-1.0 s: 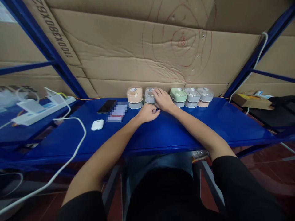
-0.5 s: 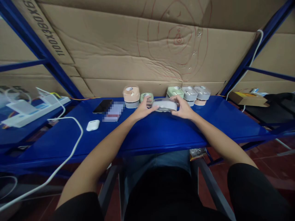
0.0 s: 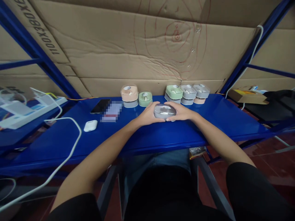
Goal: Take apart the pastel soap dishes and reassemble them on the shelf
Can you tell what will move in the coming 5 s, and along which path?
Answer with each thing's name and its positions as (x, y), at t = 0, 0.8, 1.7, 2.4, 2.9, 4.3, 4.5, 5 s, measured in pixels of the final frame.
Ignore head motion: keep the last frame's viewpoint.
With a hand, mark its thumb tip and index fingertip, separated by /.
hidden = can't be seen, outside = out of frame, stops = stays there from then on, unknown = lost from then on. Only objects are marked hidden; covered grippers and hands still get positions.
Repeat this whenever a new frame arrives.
clear soap dish lid: (165, 110) (178, 106) (179, 108) (181, 109) (166, 112) (162, 104) (161, 99) (160, 96)
gray slotted soap dish tray: (165, 114) (167, 115) (158, 107) (167, 116) (166, 117) (162, 109) (161, 104) (160, 100)
white soap dish base: (165, 118) (167, 122) (167, 122) (167, 122) (167, 123) (162, 115) (161, 109) (160, 104)
left hand: (165, 122)/(160, 103) (165, 124)/(169, 116) (160, 113)/(156, 111) (164, 126)/(167, 111) (165, 126)/(160, 101) (157, 111)/(156, 111) (159, 111)/(158, 107) (154, 111)/(152, 97)
right hand: (166, 122)/(162, 105) (178, 114)/(176, 105) (179, 117)/(177, 106) (179, 116)/(178, 105) (166, 122)/(162, 106) (167, 115)/(167, 104) (168, 110)/(166, 108) (165, 114)/(164, 110)

